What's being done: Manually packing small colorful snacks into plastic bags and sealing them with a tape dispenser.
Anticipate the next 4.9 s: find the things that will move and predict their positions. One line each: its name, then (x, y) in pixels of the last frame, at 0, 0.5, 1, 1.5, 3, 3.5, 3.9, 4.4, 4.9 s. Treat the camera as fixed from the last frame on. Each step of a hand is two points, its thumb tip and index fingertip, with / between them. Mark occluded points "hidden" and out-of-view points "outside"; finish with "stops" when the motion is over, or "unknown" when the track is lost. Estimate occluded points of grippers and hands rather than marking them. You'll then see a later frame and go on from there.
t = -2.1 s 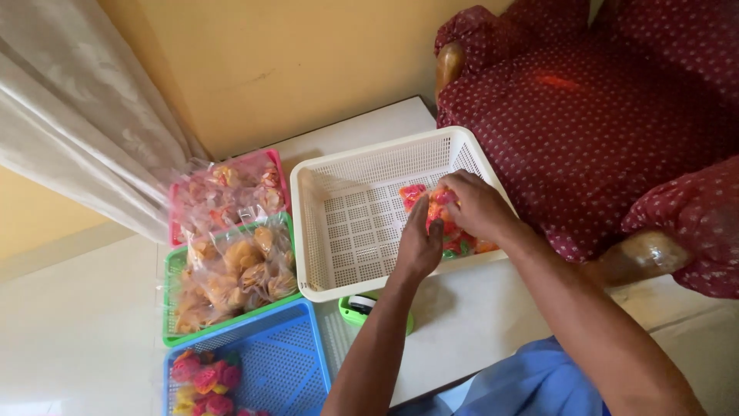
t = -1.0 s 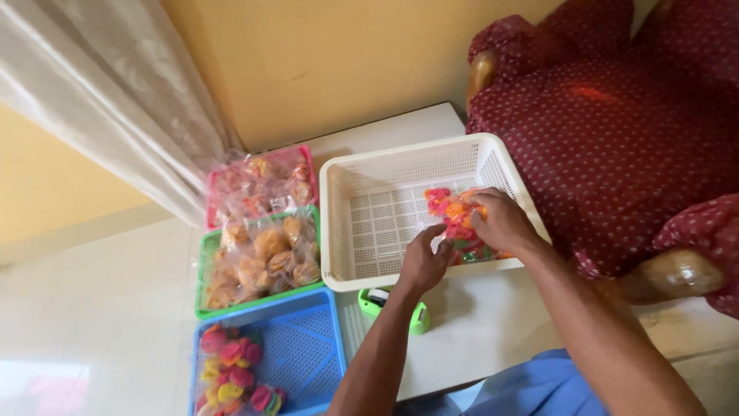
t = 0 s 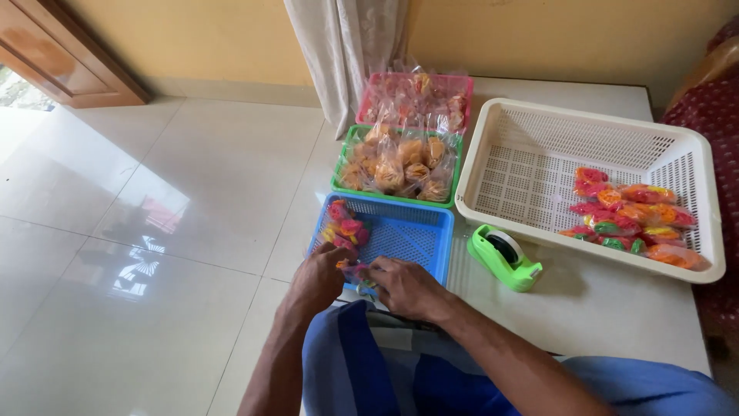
bag of pink, green and yellow snacks: (357, 274) (359, 273) (378, 270) (442, 258) (475, 269) (474, 273) (468, 280) stops
left hand: (341, 267)/(359, 256) (341, 278)/(348, 271) (366, 257)/(367, 263) (428, 224)/(433, 234) (486, 240)/(486, 228) (482, 238)/(490, 233) (480, 232)/(474, 239) (479, 233)/(473, 239) (487, 246)/(473, 238)
right hand: (377, 288)/(367, 284) (369, 292)/(373, 285) (392, 274)/(402, 271) (485, 233)/(491, 202) (493, 240)/(485, 237) (491, 242)/(485, 234) (484, 249)/(486, 246) (488, 254)/(482, 255) (480, 260)/(482, 258)

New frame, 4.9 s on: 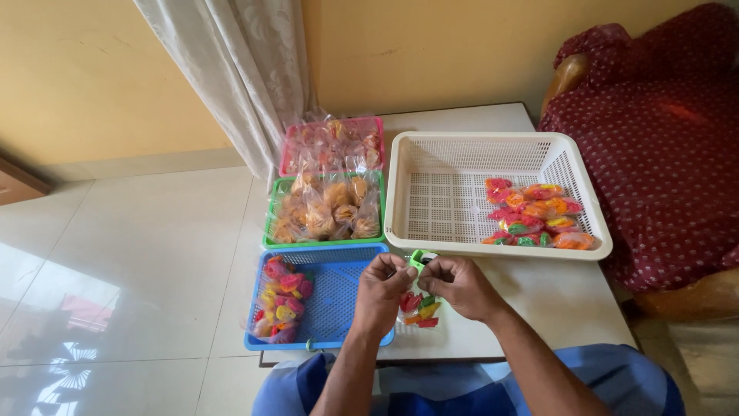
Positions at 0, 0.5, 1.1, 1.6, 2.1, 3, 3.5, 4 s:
left hand: (419, 270)/(405, 266) (427, 286)/(425, 278) (417, 273)/(411, 248) (428, 275)/(422, 274) (428, 278)/(431, 274) (417, 270)/(421, 274) (417, 275)/(421, 273) (425, 276)/(426, 278)
right hand: (417, 285)/(419, 282) (432, 281)/(434, 278) (431, 276)/(429, 278) (434, 269)/(429, 271) (438, 260)/(434, 262) (424, 274)/(421, 261) (429, 272)/(423, 272) (435, 277)/(424, 272)

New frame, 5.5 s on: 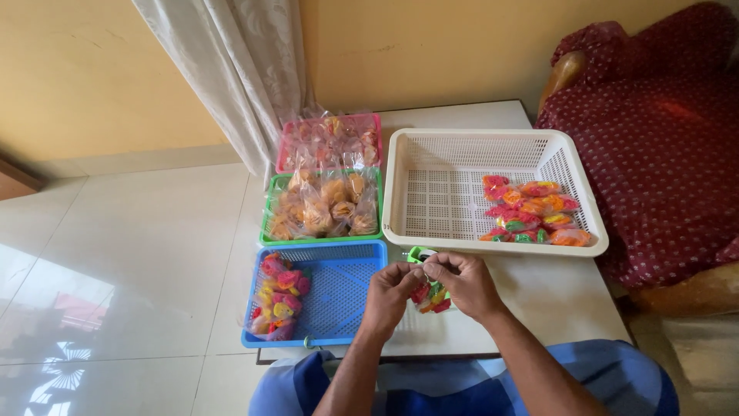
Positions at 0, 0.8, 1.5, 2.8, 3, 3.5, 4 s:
bag of pink, green and yellow snacks: (431, 296) (432, 300) (429, 304) (423, 291) (420, 288) (418, 282) (418, 276)
right hand: (425, 266)/(423, 265) (432, 270)/(423, 266) (431, 275)/(425, 277) (437, 278)/(425, 268) (434, 279)/(425, 270) (425, 272)/(429, 264) (451, 250)/(444, 254)

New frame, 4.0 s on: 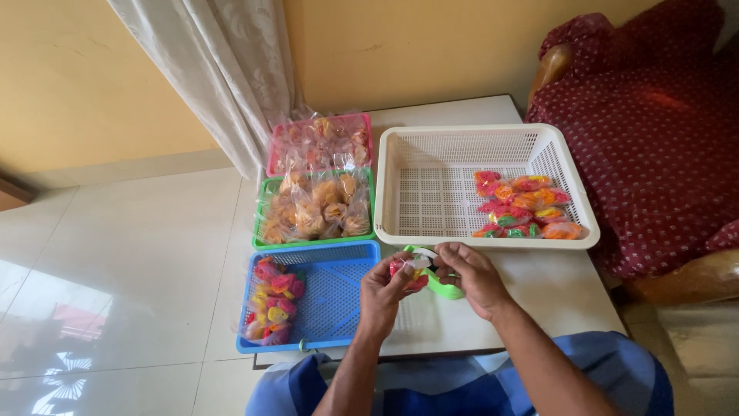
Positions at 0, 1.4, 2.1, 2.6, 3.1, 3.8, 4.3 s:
left hand: (413, 267)/(409, 253) (422, 269)/(417, 256) (420, 270)/(416, 258) (419, 268)/(417, 257) (414, 267)/(412, 255) (414, 272)/(411, 252) (420, 276)/(422, 260)
right hand: (442, 247)/(436, 250) (464, 274)/(471, 282) (462, 279)/(469, 286) (460, 279)/(466, 286) (464, 292)/(466, 296) (429, 273)/(425, 279) (427, 272)/(429, 280)

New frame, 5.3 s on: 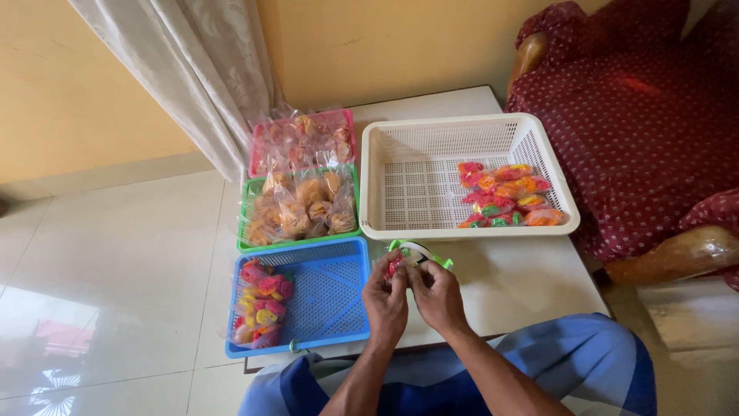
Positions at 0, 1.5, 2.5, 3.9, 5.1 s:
bag of pink, green and yellow snacks: (398, 267) (423, 270) (504, 169) (501, 157) (500, 161)
left hand: (396, 270)/(395, 251) (417, 271)/(422, 254) (499, 207)/(487, 180) (480, 187)/(473, 180) (216, 294)/(214, 287)
right hand: (408, 270)/(409, 280) (416, 287)/(412, 246) (512, 176)/(505, 155) (516, 166)/(506, 161) (308, 312)/(296, 307)

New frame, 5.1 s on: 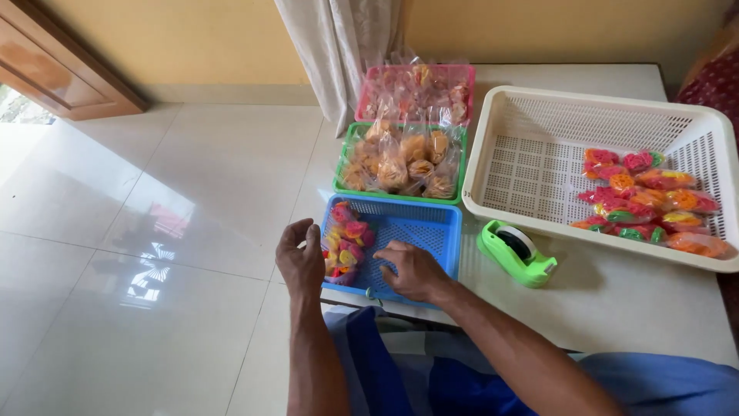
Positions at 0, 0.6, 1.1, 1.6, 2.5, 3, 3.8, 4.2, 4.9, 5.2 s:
bag of pink, orange and yellow snacks: (353, 233) (340, 231) (361, 235) (436, 247) (522, 257) (538, 283) (534, 248) (535, 247) (516, 266) (513, 272)
left hand: (311, 227)/(309, 220) (329, 239)/(332, 219) (336, 234)/(342, 212) (398, 220)/(413, 225) (510, 214)/(537, 230) (536, 258)/(552, 245) (527, 212)/(535, 212) (526, 214)/(536, 217) (531, 232)/(527, 231) (533, 241)/(531, 231)
right hand: (385, 268)/(375, 259) (350, 235)/(330, 205) (367, 229)/(371, 234) (446, 237)/(451, 240) (565, 284)/(567, 272) (596, 266)/(595, 280) (587, 244)/(595, 199) (582, 224)/(568, 228) (530, 241)/(529, 237) (531, 240)/(528, 236)

